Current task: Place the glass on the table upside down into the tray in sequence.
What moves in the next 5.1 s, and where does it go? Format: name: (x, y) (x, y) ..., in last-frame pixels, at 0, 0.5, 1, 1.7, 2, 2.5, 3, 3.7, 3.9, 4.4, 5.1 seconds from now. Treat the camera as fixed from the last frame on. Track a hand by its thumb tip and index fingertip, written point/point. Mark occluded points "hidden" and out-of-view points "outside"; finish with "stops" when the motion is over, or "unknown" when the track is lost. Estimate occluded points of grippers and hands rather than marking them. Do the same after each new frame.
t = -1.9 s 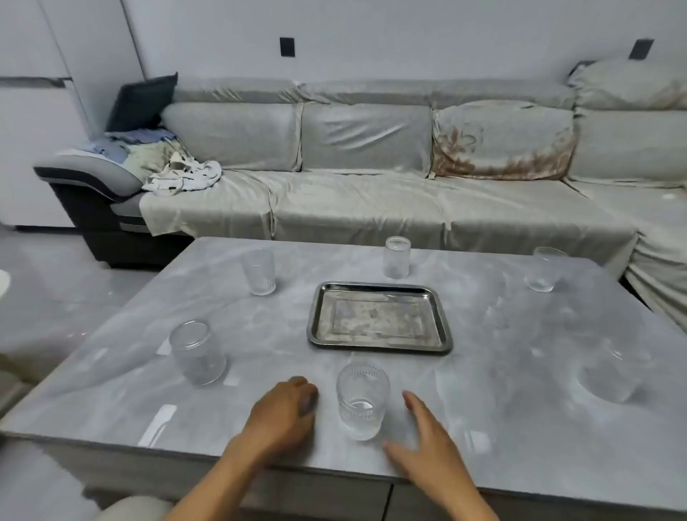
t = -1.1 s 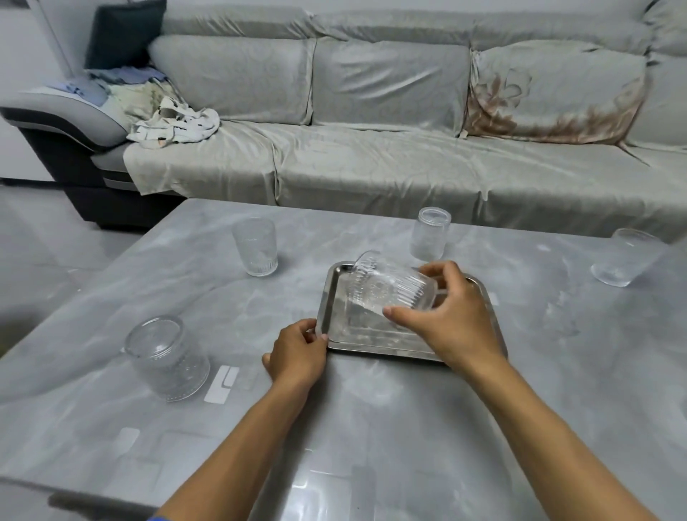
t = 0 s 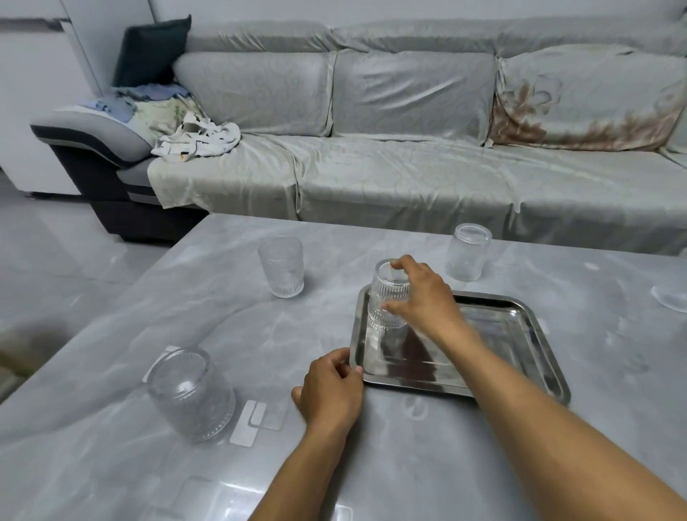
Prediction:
clear ribbed glass: (191, 394) (191, 394) (258, 373) (443, 320) (437, 301) (440, 299) stops
clear ribbed glass: (282, 266) (282, 266) (282, 266) (282, 266) (282, 266) (282, 266) (286, 264) (444, 327) (475, 348) (531, 313) (489, 303)
left hand: (356, 358)/(357, 354) (275, 351)/(262, 308) (303, 378)/(265, 315) (361, 359)/(365, 348) (359, 359)/(364, 344) (360, 354)/(365, 307) (296, 282)/(274, 246) (437, 370)/(436, 360) (455, 393)/(454, 381) (388, 353)/(396, 320) (358, 364)/(363, 357)
right hand: (384, 308)/(392, 269) (415, 414)/(415, 380) (317, 461)/(333, 360) (425, 336)/(456, 307) (419, 315)/(451, 288) (431, 328)/(458, 299) (435, 379)/(437, 349) (500, 301)/(422, 352) (529, 327)/(441, 365) (522, 303)/(531, 303) (465, 318)/(506, 290)

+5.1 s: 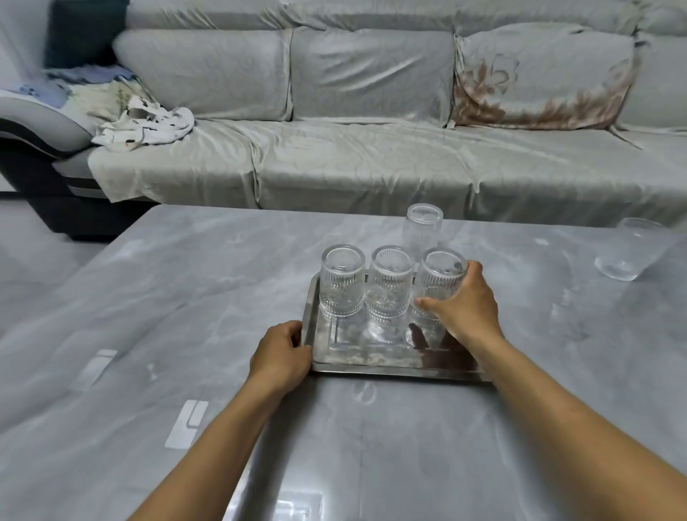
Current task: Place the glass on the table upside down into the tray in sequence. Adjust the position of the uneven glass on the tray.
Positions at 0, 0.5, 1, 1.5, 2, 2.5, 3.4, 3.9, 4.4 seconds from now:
clear ribbed glass: outside outside outside outside (440, 307) (336, 321) (342, 320) stops
clear ribbed glass: (422, 227) (422, 227) (422, 227) (422, 227) (422, 227) (422, 227) (422, 227) (422, 216) (422, 293)
left hand: (306, 353)/(313, 346) (371, 354)/(367, 311) (543, 481)/(537, 422) (550, 493)/(541, 431) (316, 343)/(303, 319) (297, 361)/(310, 353) (366, 269)/(371, 264) (365, 263)/(365, 245) (344, 329)/(343, 291)
right hand: (414, 299)/(454, 269) (498, 391)/(519, 343) outside outside (434, 312)/(469, 287) (316, 343)/(344, 285) (420, 222)/(452, 178) (413, 211)/(432, 184) (403, 282)/(431, 246)

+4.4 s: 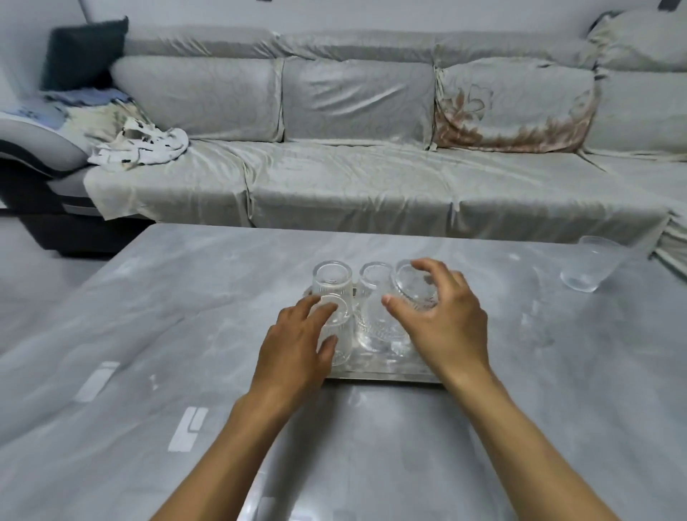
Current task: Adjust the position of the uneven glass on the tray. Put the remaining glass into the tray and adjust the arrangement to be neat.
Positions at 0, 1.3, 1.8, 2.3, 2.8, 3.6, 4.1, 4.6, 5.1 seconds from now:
clear ribbed glass: (401, 304) (379, 330) stops
clear ribbed glass: (591, 263) (591, 263) (591, 263) (589, 271) (513, 292) (458, 309) (431, 332) stops
left hand: (334, 337)/(332, 303) (458, 354)/(465, 294) (553, 362)/(519, 313) (551, 360)/(518, 308) (573, 328)/(515, 232) (324, 339)/(308, 301) (332, 354)/(315, 314) (296, 348)/(290, 321) (303, 360)/(311, 351)
right hand: (385, 295)/(408, 263) (504, 301)/(543, 269) (601, 284)/(629, 239) (606, 270)/(605, 274) (574, 294)/(555, 288) (433, 328)/(464, 309) (410, 354)/(435, 324) (450, 353)/(450, 316) (441, 342)/(426, 302)

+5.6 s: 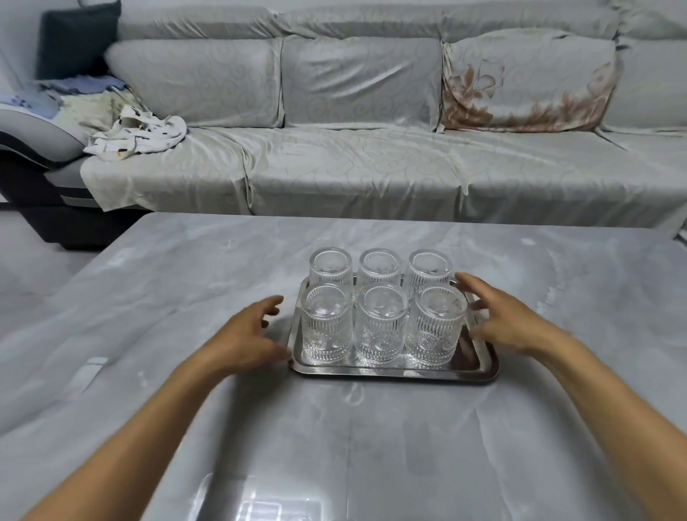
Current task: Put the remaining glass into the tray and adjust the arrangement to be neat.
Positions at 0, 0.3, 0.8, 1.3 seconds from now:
left hand: (296, 359)/(285, 301) (308, 358)/(316, 276) (303, 294)/(301, 248) (384, 297)/(378, 258)
right hand: (466, 336)/(452, 276) (454, 358)/(437, 276) (463, 304)/(461, 248) (389, 295)/(386, 259)

